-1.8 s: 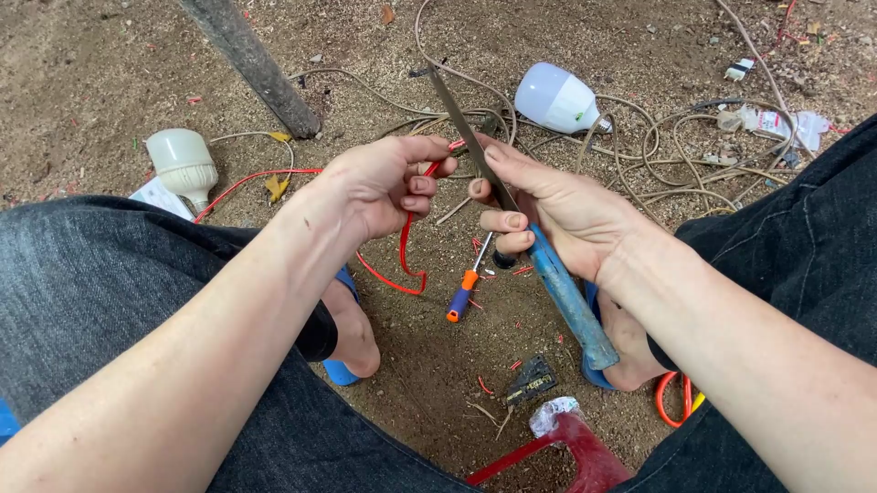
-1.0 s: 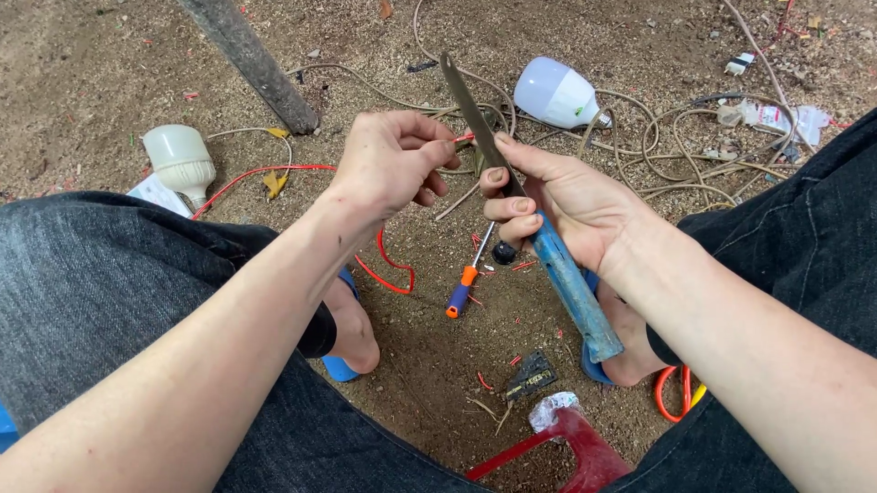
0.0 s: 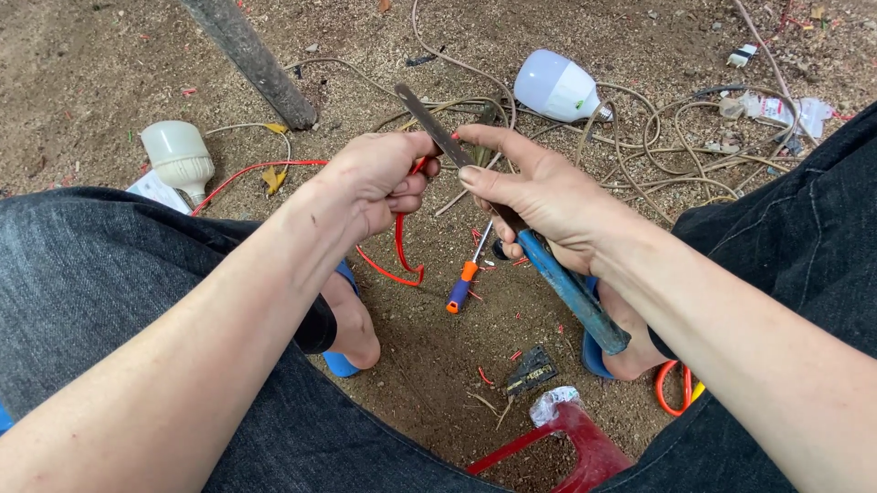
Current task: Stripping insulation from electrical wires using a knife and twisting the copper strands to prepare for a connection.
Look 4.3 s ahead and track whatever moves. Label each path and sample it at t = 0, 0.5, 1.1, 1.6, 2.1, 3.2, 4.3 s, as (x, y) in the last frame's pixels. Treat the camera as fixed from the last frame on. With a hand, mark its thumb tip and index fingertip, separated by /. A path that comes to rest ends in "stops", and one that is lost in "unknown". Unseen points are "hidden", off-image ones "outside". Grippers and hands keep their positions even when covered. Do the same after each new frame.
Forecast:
blue-handled knife: (519, 229) (518, 231) (529, 225) (515, 239) (514, 239) (537, 220) (546, 221)
right hand: (462, 171)/(464, 134) (456, 172)/(463, 145) (473, 156)/(471, 130) (454, 169)/(460, 146) (457, 166)/(459, 146) (491, 136)/(485, 127) (516, 152)/(524, 162)

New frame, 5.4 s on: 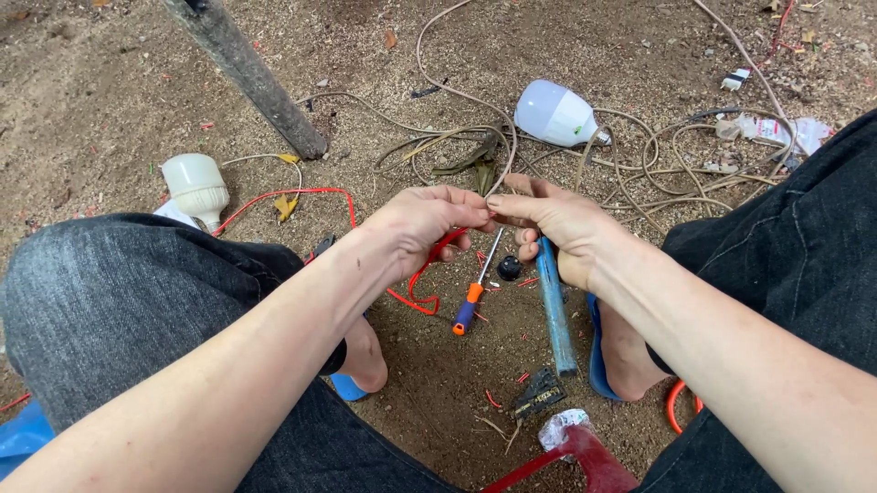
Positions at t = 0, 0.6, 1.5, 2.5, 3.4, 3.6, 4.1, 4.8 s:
blue-handled knife: (544, 246) (537, 255) (538, 247) (569, 221) (542, 234) (539, 232) (549, 207) (546, 212)
red electrical wire: (415, 278) (406, 291) (426, 272) (452, 254) (467, 256) (462, 258) (454, 246) (443, 252)
left hand: (487, 216)/(482, 208) (478, 228)/(474, 200) (485, 213)/(485, 203) (515, 186)/(511, 181) (489, 199)/(473, 197) (487, 198)/(474, 194) (491, 171)/(475, 154) (489, 187)/(474, 163)
right hand: (491, 204)/(510, 182) (484, 217)/(493, 197) (488, 209)/(492, 191) (517, 178)/(522, 156) (494, 195)/(512, 170) (494, 198)/(507, 168) (500, 166)/(509, 141) (503, 180)/(507, 150)

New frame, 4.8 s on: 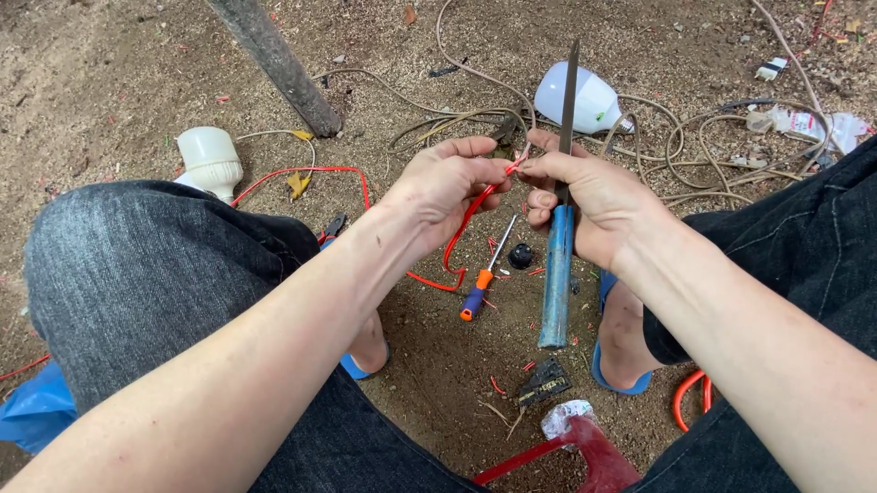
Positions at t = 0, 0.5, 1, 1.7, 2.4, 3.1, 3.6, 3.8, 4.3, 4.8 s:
blue-handled knife: (563, 203) (565, 205) (566, 171) (562, 209) (571, 214) (560, 227) (558, 227) (556, 227) (557, 229) (572, 234)
red electrical wire: (454, 240) (449, 263) (450, 264) (445, 284) (448, 256) (443, 254) (442, 249) stops
left hand: (505, 174)/(490, 148) (510, 175)/(491, 144) (504, 178)/(495, 147) (500, 172)/(501, 138) (514, 177)/(502, 148) (483, 142)/(501, 160) (486, 139)/(499, 150) (487, 139)/(503, 150) (486, 144)/(501, 151) (488, 152)/(490, 174)
right hand: (520, 168)/(525, 136) (521, 164)/(527, 136) (527, 160)/(541, 109) (522, 163)/(536, 128) (524, 168)/(540, 138) (506, 168)/(499, 126) (503, 169)/(496, 132) (503, 171)/(499, 131) (505, 172)/(505, 139) (513, 175)/(502, 138)

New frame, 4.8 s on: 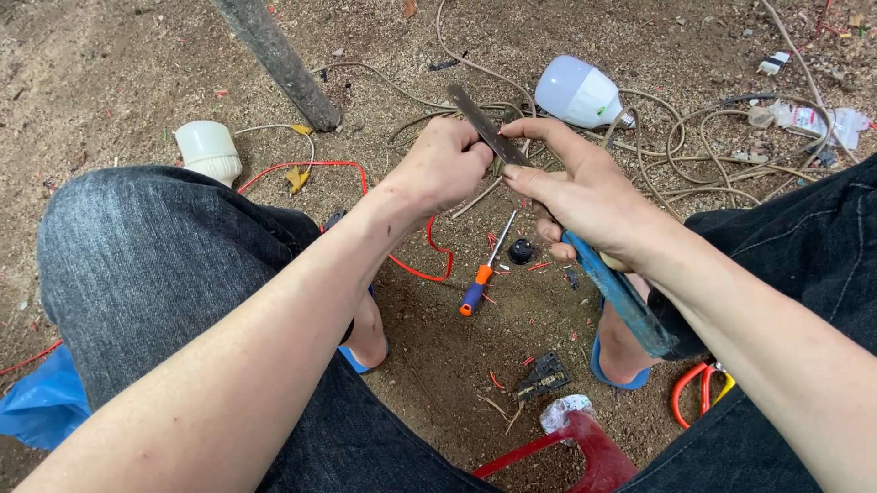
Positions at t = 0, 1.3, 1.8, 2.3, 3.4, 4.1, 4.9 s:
blue-handled knife: (567, 234) (581, 205) (584, 207) (590, 201) (576, 223) (567, 234) (554, 248)
red electrical wire: (434, 245) (433, 243) (432, 243) (431, 251) (450, 247) (475, 225) (460, 238)
left hand: (484, 151)/(486, 173) (496, 148)/(511, 162) (491, 150)/(506, 157) (491, 154)/(507, 165) (499, 171)/(502, 160) (485, 157)/(483, 155) (486, 164)/(474, 158)
right hand: (508, 175)/(497, 137) (532, 125)/(533, 138) (534, 122)/(515, 145) (541, 116)/(520, 143) (525, 150)/(521, 167) (518, 158)/(502, 152) (506, 177)/(493, 175)

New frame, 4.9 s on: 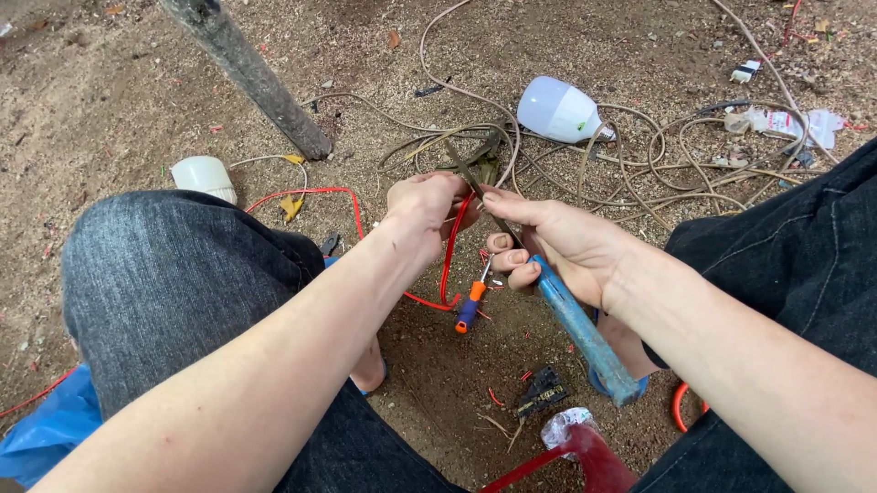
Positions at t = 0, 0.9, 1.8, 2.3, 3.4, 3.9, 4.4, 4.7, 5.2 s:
blue-handled knife: (536, 263) (547, 244) (553, 250) (548, 259) (566, 243) (555, 246) (537, 262) (557, 259) (564, 276)
red electrical wire: (448, 257) (434, 267) (415, 277) (409, 273) (409, 283) (417, 287) (422, 290) (454, 291) (474, 301)
left hand: (468, 185)/(457, 179) (466, 182)/(483, 185) (460, 188)/(474, 187) (453, 193)/(470, 199) (446, 195)/(456, 204) (484, 193)/(488, 210) (502, 214)/(502, 236) (518, 216)/(516, 233) (520, 238)/(512, 254)
right hand: (484, 198)/(474, 196) (510, 155)/(498, 179) (508, 164)/(524, 201) (500, 176)/(517, 215) (546, 189)/(560, 189) (517, 177)/(532, 197) (498, 211)/(517, 205) (523, 212)/(542, 202) (525, 237)/(543, 224)

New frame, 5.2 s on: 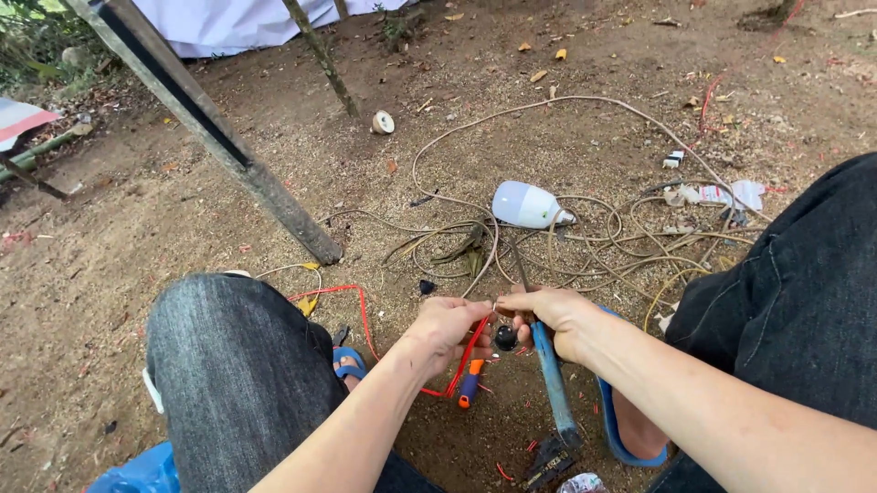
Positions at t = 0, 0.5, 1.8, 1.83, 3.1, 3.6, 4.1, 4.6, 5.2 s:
red electrical wire: (463, 362) (468, 360) (510, 360) (510, 360) (511, 366) (513, 370) (508, 368) (398, 361) (387, 354)
left hand: (492, 302)/(489, 317) (489, 306)/(484, 310) (484, 308)/(473, 302) (484, 308)/(474, 303) (488, 316)/(477, 311) (485, 337)/(479, 315) (493, 323)/(485, 315) (493, 328)/(499, 307) (500, 312)/(490, 294)
right hand: (498, 302)/(514, 291) (493, 312)/(499, 307) (488, 311)/(492, 290) (488, 312)/(493, 290) (495, 318)/(497, 298) (498, 333)/(499, 306) (502, 321)/(504, 302) (506, 333)/(507, 315) (504, 314)/(502, 295)

